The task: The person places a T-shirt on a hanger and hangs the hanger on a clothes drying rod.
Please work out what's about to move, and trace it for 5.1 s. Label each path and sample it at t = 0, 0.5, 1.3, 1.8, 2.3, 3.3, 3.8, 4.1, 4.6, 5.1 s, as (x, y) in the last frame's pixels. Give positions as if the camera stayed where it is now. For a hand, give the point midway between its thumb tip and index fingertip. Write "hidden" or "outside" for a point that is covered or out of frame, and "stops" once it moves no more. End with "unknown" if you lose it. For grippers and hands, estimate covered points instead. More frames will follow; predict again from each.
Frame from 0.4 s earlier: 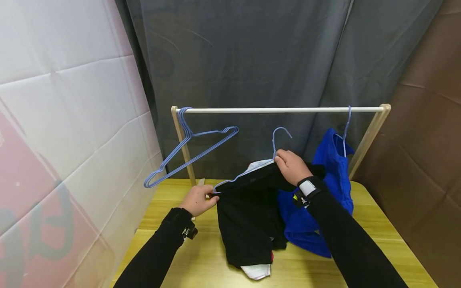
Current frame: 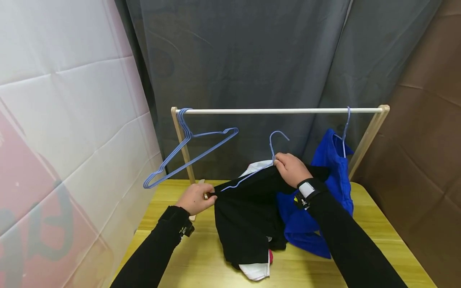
black T-shirt: (248, 211) (250, 208) (254, 206) (252, 200) (251, 199) (253, 200) (264, 200) (271, 195) (289, 177) (292, 169)
blue wire hanger: (272, 166) (261, 169) (259, 170) (251, 163) (248, 164) (262, 160) (282, 152) (290, 143) (303, 138) (312, 141)
left hand: (220, 198) (237, 189) (241, 192) (231, 185) (228, 186) (235, 193) (260, 191) (272, 182) (293, 176) (313, 182)
right hand: (282, 163) (271, 168) (265, 167) (297, 160) (299, 162) (301, 159) (303, 143) (303, 135) (310, 132) (316, 139)

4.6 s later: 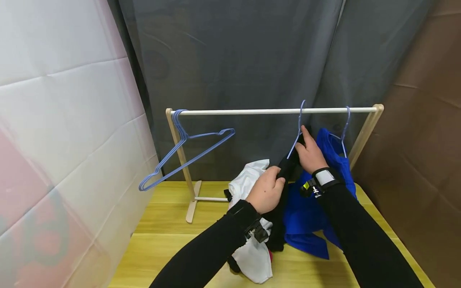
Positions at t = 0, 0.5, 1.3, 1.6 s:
black T-shirt: (285, 178) (289, 170) (290, 175) (288, 193)
blue wire hanger: (297, 138) (307, 141) (306, 137) (306, 137)
left hand: (289, 176) (309, 182) (301, 186) (288, 187)
right hand: (306, 132) (312, 139) (319, 148) (307, 147)

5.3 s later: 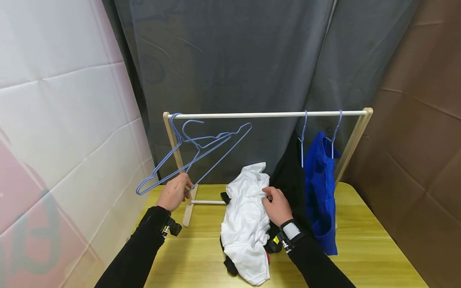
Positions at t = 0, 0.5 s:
blue wire hanger: (201, 150) (216, 165)
left hand: (194, 181) (202, 192)
right hand: (268, 194) (251, 193)

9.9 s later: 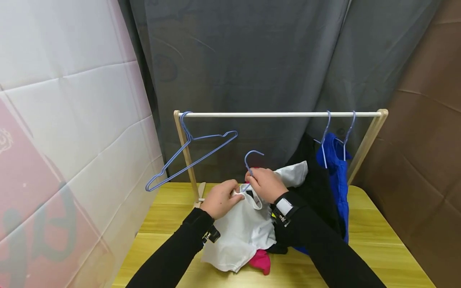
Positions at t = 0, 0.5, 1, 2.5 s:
white T-shirt: (243, 224) (243, 224) (245, 219) (247, 206)
blue wire hanger: (251, 175) (255, 175) (258, 175) (255, 159)
left hand: (246, 196) (242, 202) (236, 204) (239, 191)
right hand: (253, 178) (257, 176) (267, 172) (275, 154)

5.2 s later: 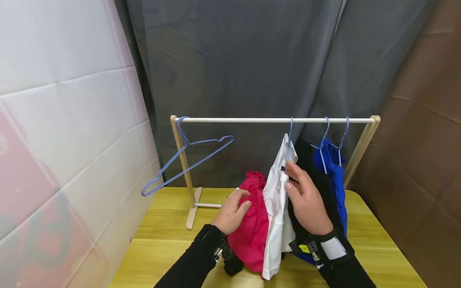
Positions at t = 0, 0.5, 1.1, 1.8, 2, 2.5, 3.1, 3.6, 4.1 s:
blue wire hanger: hidden hidden (186, 146) (188, 145) (189, 145) (191, 146) (194, 146) (198, 151) (217, 167)
left hand: (256, 199) (214, 194) (178, 172) (170, 169) (169, 169) (178, 177) (188, 175) (192, 180) (201, 193)
right hand: (292, 173) (251, 202) (262, 206) (274, 209) (274, 209) (273, 210) (272, 212) (272, 210) (263, 198)

